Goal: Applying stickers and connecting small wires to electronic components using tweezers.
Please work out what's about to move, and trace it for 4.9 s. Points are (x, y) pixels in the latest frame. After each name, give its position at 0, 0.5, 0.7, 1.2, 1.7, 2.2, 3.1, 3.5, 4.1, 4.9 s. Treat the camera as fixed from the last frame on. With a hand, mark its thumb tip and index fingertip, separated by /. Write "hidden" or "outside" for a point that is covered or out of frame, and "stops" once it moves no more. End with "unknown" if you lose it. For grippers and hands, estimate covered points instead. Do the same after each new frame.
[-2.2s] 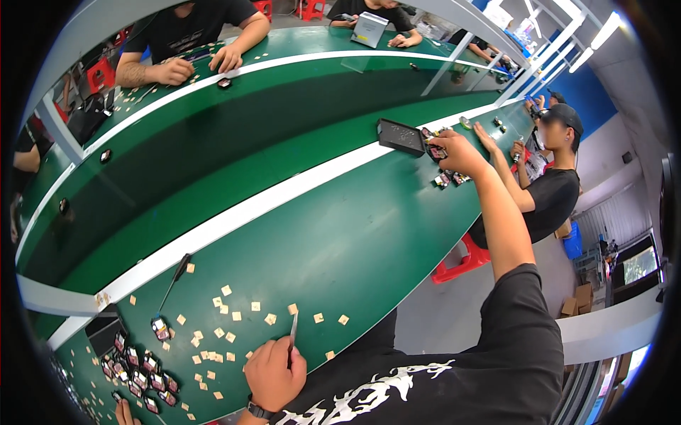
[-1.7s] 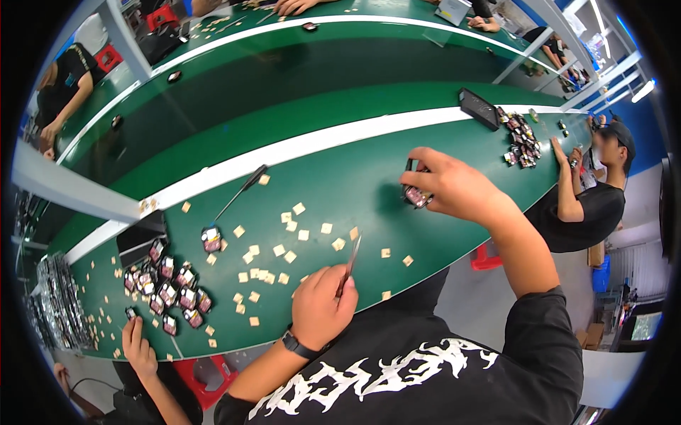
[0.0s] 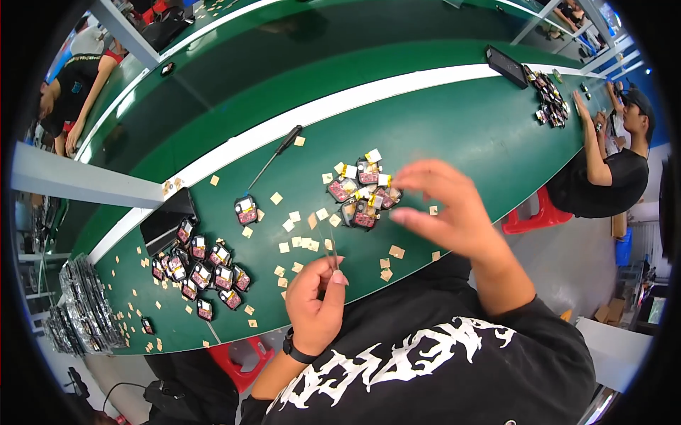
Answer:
metal tweezers: (333, 250) (395, 259) (437, 261) (443, 273) (426, 263) (417, 255) (388, 253) stops
black module with red circuit board: (365, 216) (365, 216) (365, 216) (370, 222) (375, 246) (377, 247) (373, 253) (367, 253) stops
left hand: (337, 273)/(337, 261) (385, 266)/(382, 250) (363, 232)/(347, 211) (363, 231)/(357, 223) (379, 252)/(364, 238) (379, 257)/(370, 233) (368, 269)/(377, 260) (362, 265)/(367, 247) (368, 260)/(362, 234) (367, 258)/(368, 239)
right hand: (398, 225)/(383, 194) (413, 266)/(409, 255) (440, 270)/(431, 256) (439, 286)/(449, 283) (434, 267)/(431, 268) (424, 259)/(418, 255) (399, 260)/(403, 252) (392, 262)/(400, 251) (385, 260)/(383, 246) (380, 260)/(381, 252)

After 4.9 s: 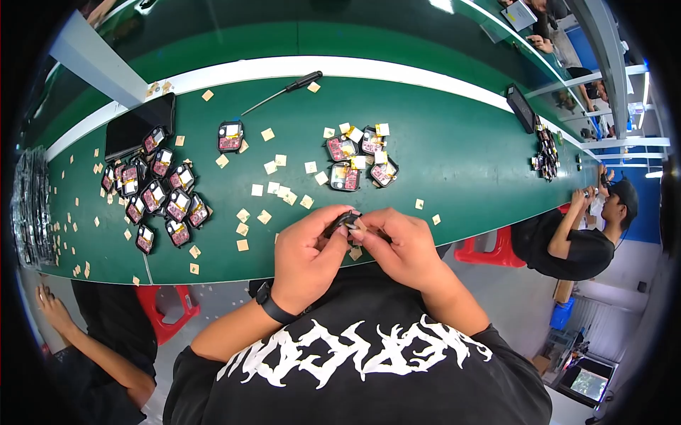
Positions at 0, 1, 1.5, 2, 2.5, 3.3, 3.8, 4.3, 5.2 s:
metal tweezers: (370, 228) hidden hidden hidden hidden hidden (373, 214) (363, 226) (353, 219)
black module with red circuit board: (346, 223) (343, 225) (345, 230) (346, 239) (211, 200) (156, 168) stops
black module with red circuit board: (383, 172) (383, 172) (383, 172) (383, 172) (387, 174) (392, 214) (317, 216) stops
left hand: (342, 230)/(349, 210) (344, 236)/(350, 206) (346, 240)/(355, 214) (337, 254)/(354, 218) (210, 208)/(205, 193) (160, 168)/(141, 160) (318, 227)/(327, 199) (324, 223)/(322, 196) (321, 221)/(321, 196)
right hand: (357, 236)/(361, 228) (349, 222)/(356, 222) (356, 227)/(353, 227) (354, 235)/(352, 233) (386, 191)/(406, 167) (394, 223)/(402, 204) (369, 226)/(373, 212) (360, 237)/(368, 227) (347, 233)/(357, 225)

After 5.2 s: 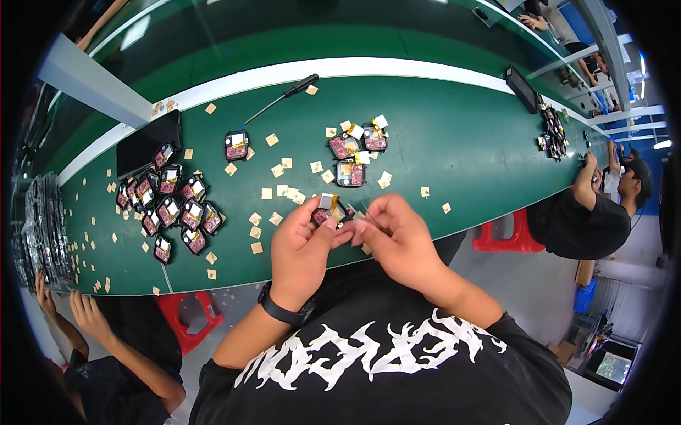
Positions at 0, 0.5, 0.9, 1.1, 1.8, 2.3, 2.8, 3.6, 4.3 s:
metal tweezers: (362, 214) (358, 220) (371, 246) (368, 243) (355, 217) (358, 220) (368, 246) (371, 247) (361, 215)
right hand: (357, 228)/(366, 220) (358, 240)/(366, 226) (346, 230)/(355, 234) (341, 225)/(349, 231) (344, 227)/(353, 232) (355, 222)/(362, 222) (346, 226)/(350, 224) (347, 227)/(354, 225) (347, 222)/(343, 201)

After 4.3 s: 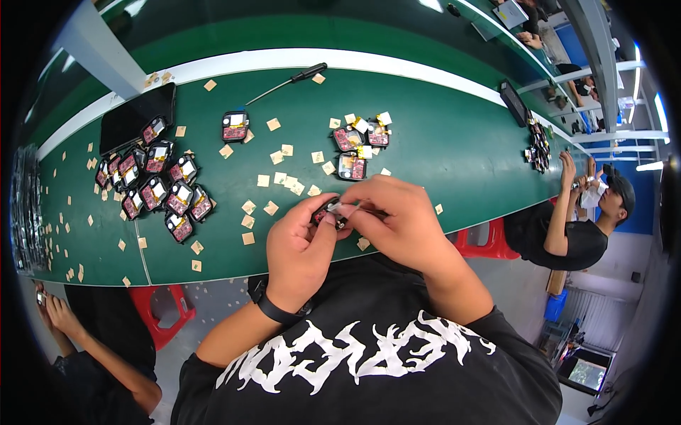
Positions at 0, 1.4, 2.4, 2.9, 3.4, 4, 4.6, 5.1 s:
metal tweezers: (364, 209) (369, 211) (388, 241) (393, 239) (397, 237) (353, 263) (344, 270) (338, 281)
black module with red circuit board: (331, 214) (332, 211) (347, 256) (321, 231) (304, 230) (319, 245) (324, 256) (324, 262)
left hand: (331, 214)/(338, 194) (331, 219)/(337, 193) (331, 271)/(352, 235) (302, 251)/(325, 204) (285, 245)/(308, 202) (295, 241)/(323, 218) (302, 253)/(329, 232) (302, 254)/(326, 236)
right hand: (348, 216)/(346, 194) (341, 210)/(346, 210) (363, 254)/(361, 245) (376, 212)/(374, 212) (406, 228)/(383, 242) (387, 264)/(382, 250) (380, 275)/(369, 255) (374, 279)/(364, 266)

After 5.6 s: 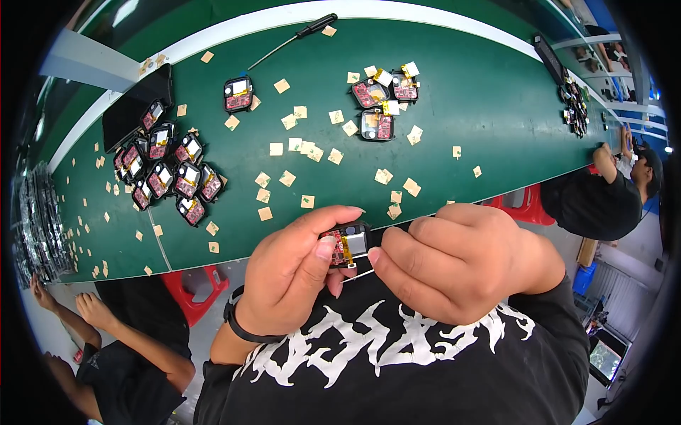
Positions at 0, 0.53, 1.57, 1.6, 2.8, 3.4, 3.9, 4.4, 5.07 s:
metal tweezers: (363, 265) (368, 265) (375, 249) (372, 251) (394, 134) (376, 180) (356, 228) (385, 187) (358, 185)
black module with red circuit board: (348, 244) (353, 245) (331, 225) (332, 225) (141, 180) (129, 208) stops
black module with red circuit board: (376, 125) (376, 125) (376, 125) (376, 125) (384, 127) (380, 151) (329, 207) (339, 197) (334, 177)
left hand: (325, 238)/(352, 214) (332, 239)/(355, 211) (321, 233)/(335, 200) (320, 234)/(336, 199) (147, 192)/(138, 178) (128, 206)/(121, 201) (299, 209)/(332, 168) (332, 202)/(338, 172) (330, 189)/(320, 166)
right hand: (412, 270)/(395, 251) (410, 265)/(402, 249) (420, 247)/(409, 230) (418, 250)/(407, 233) (374, 150)/(407, 117) (370, 165)/(396, 142) (354, 225)/(361, 206) (383, 205)/(388, 193) (359, 199)/(366, 198)

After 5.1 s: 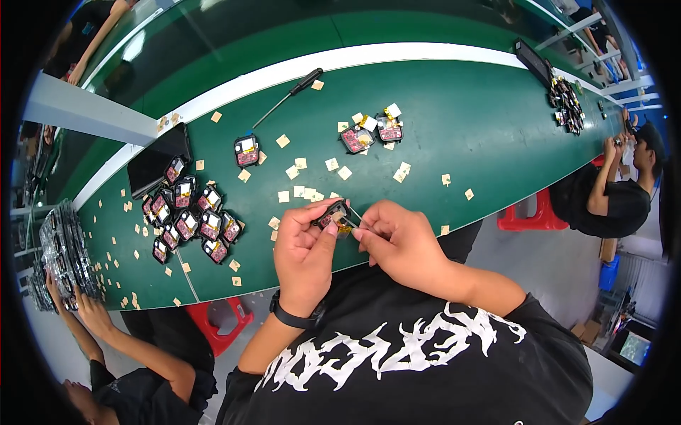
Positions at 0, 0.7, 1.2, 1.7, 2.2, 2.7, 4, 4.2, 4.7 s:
metal tweezers: (358, 221) (356, 232) (359, 218) (360, 214) hidden hidden (332, 218) (332, 226) (331, 197)
black module with red circuit board: (334, 217) (331, 215) (335, 219) (337, 222) (334, 219) (335, 219) (308, 217) stops
left hand: (333, 227)/(322, 208) (326, 222)/(324, 203) (334, 226)/(332, 206) (338, 228)/(330, 214) (341, 229)/(334, 209) (339, 231)/(333, 211) (316, 230)/(297, 214) stops
right hand: (359, 233)/(365, 232) (350, 242)/(349, 221) (353, 223)/(353, 223) (357, 234)/(362, 229) (353, 226)/(357, 219) (348, 217)/(352, 205) (326, 229)/(319, 214) (324, 224)/(320, 210) (321, 217)/(323, 210)

